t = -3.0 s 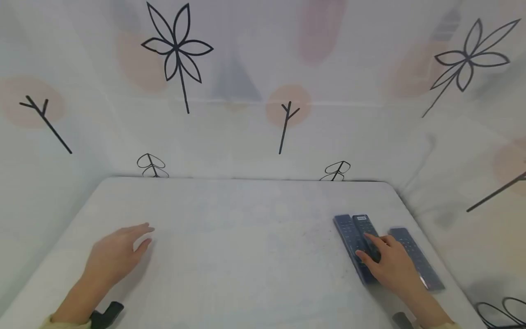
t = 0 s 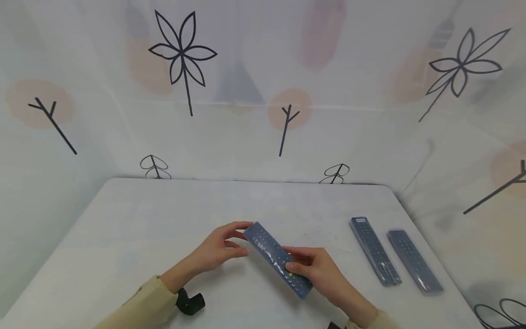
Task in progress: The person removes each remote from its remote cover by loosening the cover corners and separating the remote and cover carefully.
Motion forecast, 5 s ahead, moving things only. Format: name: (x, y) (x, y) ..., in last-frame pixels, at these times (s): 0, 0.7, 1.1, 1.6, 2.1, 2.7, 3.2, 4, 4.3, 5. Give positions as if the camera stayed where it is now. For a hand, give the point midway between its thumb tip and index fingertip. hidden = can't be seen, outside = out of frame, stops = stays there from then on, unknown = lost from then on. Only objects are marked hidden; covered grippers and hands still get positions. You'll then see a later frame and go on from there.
black remote control: (278, 260) (268, 253) (263, 256) (261, 257) (257, 250) (256, 244) (259, 244) stops
translucent silicone remote cover: (278, 260) (268, 253) (263, 256) (261, 257) (257, 250) (256, 246) (259, 246) stops
left hand: (258, 238) (250, 227) (251, 227) (252, 228) (250, 221) (259, 225) (266, 228) (271, 231) stops
right hand: (291, 259) (281, 253) (275, 257) (272, 259) (277, 247) (275, 227) (271, 227) (276, 230) stops

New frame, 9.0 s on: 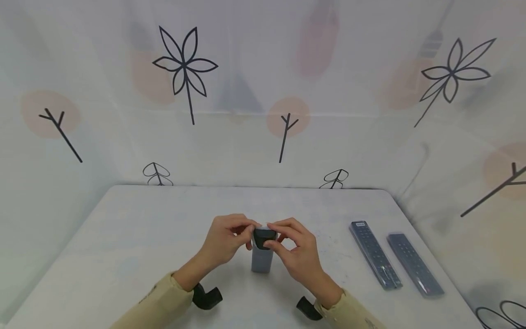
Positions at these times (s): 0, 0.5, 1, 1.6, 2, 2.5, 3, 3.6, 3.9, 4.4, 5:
left hand: (264, 230) (263, 224) (260, 229) (259, 230) (260, 231) (261, 229) (261, 231) (261, 229) (260, 231) (261, 234) (261, 242)
right hand: (274, 236) (279, 230) (283, 228) (280, 230) (282, 231) (282, 231) (281, 233) (280, 229) (282, 230) (281, 235) (279, 242)

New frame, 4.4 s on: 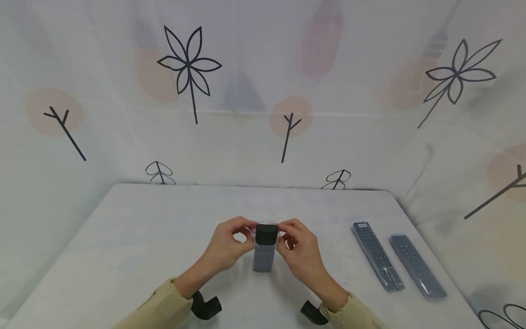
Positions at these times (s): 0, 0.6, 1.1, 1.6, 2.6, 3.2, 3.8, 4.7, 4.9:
left hand: (263, 234) (263, 242) (264, 246) (263, 248) (263, 249) (263, 251) (263, 254) (262, 259) (261, 260)
right hand: (283, 235) (282, 242) (282, 247) (282, 248) (282, 250) (281, 250) (280, 252) (279, 257) (279, 258)

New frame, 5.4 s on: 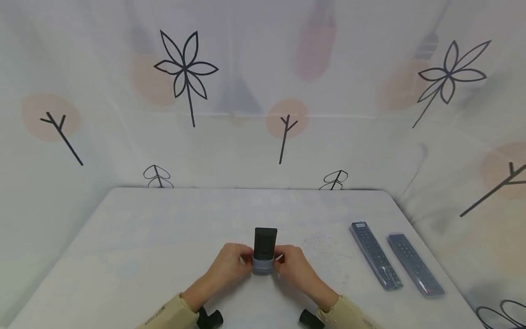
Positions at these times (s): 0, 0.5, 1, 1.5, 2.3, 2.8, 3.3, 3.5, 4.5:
black remote control: (264, 251) (264, 251) (264, 253) (264, 251) (264, 251) (268, 249) (271, 245) (270, 246) (271, 241)
translucent silicone remote cover: (263, 266) (263, 266) (263, 268) (263, 267) (263, 266) (263, 266) (263, 262) (259, 262) (250, 253)
left hand: (259, 264) (260, 264) (260, 264) (260, 264) (259, 263) (261, 260) (257, 250) (258, 244) (254, 245)
right hand: (278, 262) (278, 261) (285, 248) (287, 234) (275, 234) (282, 231) (289, 226) (290, 227) (294, 225)

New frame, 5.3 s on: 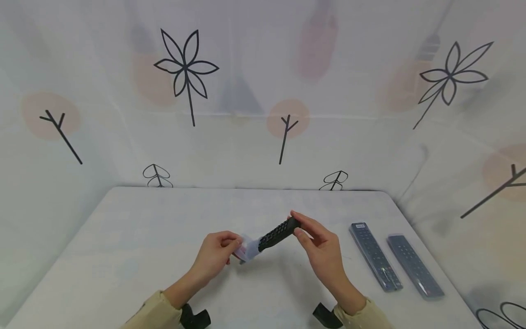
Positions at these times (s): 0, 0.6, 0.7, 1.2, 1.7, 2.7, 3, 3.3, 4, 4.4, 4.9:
black remote control: (270, 239) (271, 240) (271, 240) (270, 241) (271, 245) (271, 256) (270, 258) (271, 262) (272, 263) (274, 267) (275, 263)
translucent silicone remote cover: (247, 249) (246, 248) (245, 248) (243, 242) (242, 242) (241, 248) (240, 250) (239, 256) (240, 258) (241, 263) (241, 258)
left hand: (248, 242) (245, 241) (244, 242) (241, 239) (239, 238) (239, 240) (238, 245) (237, 250) stops
right hand: (301, 223) (302, 226) (302, 227) (304, 236) (299, 244) (294, 257) (292, 257) (294, 258) (300, 258) stops

